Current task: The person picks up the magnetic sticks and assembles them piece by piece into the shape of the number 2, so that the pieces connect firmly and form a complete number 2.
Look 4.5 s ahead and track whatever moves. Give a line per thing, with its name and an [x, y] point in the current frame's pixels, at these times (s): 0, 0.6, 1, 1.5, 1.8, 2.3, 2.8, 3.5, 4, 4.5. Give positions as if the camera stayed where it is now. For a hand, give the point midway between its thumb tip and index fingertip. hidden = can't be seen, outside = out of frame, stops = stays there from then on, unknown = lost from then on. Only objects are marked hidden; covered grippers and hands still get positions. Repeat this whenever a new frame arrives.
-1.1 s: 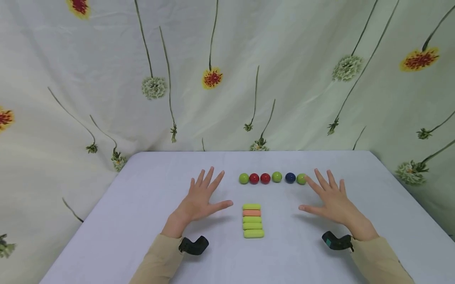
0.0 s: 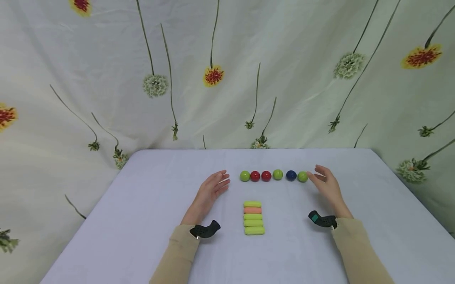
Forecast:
yellow-green magnetic stick: [252, 204] [252, 204] [252, 204] [253, 204] [253, 203] [254, 201] [253, 189] stops
green magnetic ball: [303, 177] [303, 177] [302, 176] [303, 176] [303, 176] [303, 177] [303, 177] [294, 177] [285, 179] [279, 185]
left hand: [215, 173] [233, 190] [238, 197] [239, 200] [240, 200] [241, 197] [239, 187] [238, 184] [239, 187] [241, 187]
right hand: [304, 168] [296, 174] [294, 174] [294, 174] [294, 174] [295, 175] [294, 175] [285, 176] [276, 178] [270, 184]

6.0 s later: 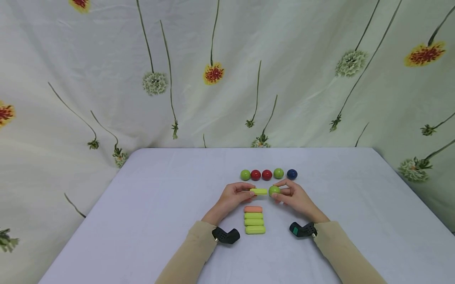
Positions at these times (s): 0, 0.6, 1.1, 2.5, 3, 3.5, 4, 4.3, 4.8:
left hand: [245, 190] [246, 191] [246, 191] [237, 180] [232, 174] [234, 171] stops

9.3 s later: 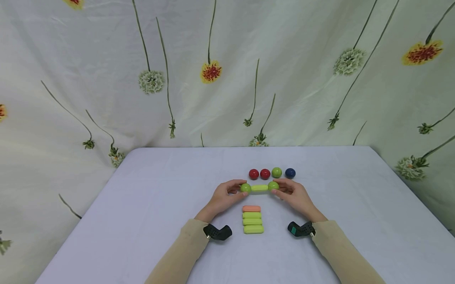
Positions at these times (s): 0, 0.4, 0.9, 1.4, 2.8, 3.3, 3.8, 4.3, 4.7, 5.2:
salmon-orange magnetic stick: [252, 208] [252, 208] [252, 208] [252, 208] [252, 208] [252, 208] [252, 207] [256, 206] [261, 204] [269, 200]
right hand: [263, 186] [263, 185] [264, 186] [265, 186] [250, 196] [242, 204] [243, 204] [247, 205] [252, 203] [261, 197]

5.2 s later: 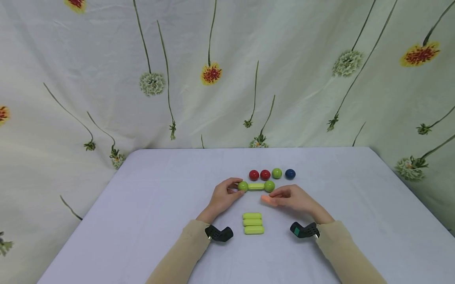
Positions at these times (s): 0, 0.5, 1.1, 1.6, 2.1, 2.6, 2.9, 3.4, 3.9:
salmon-orange magnetic stick: [269, 200] [275, 198] [278, 196] [280, 195] [279, 196] [276, 197] stops
right hand: [262, 198] [267, 195] [269, 195] [272, 194] [271, 193] [267, 194] stops

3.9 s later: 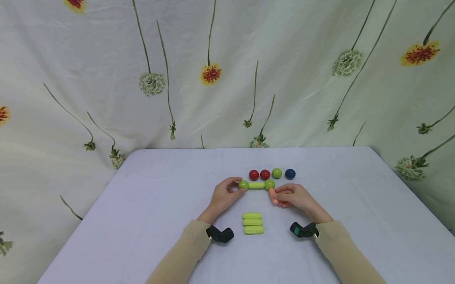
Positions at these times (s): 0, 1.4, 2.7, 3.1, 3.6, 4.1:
red magnetic ball: [254, 175] [254, 174] [248, 167] [245, 167] [259, 181] [265, 190]
left hand: [235, 184] [243, 171] [238, 165] [235, 166] [249, 178] [255, 186]

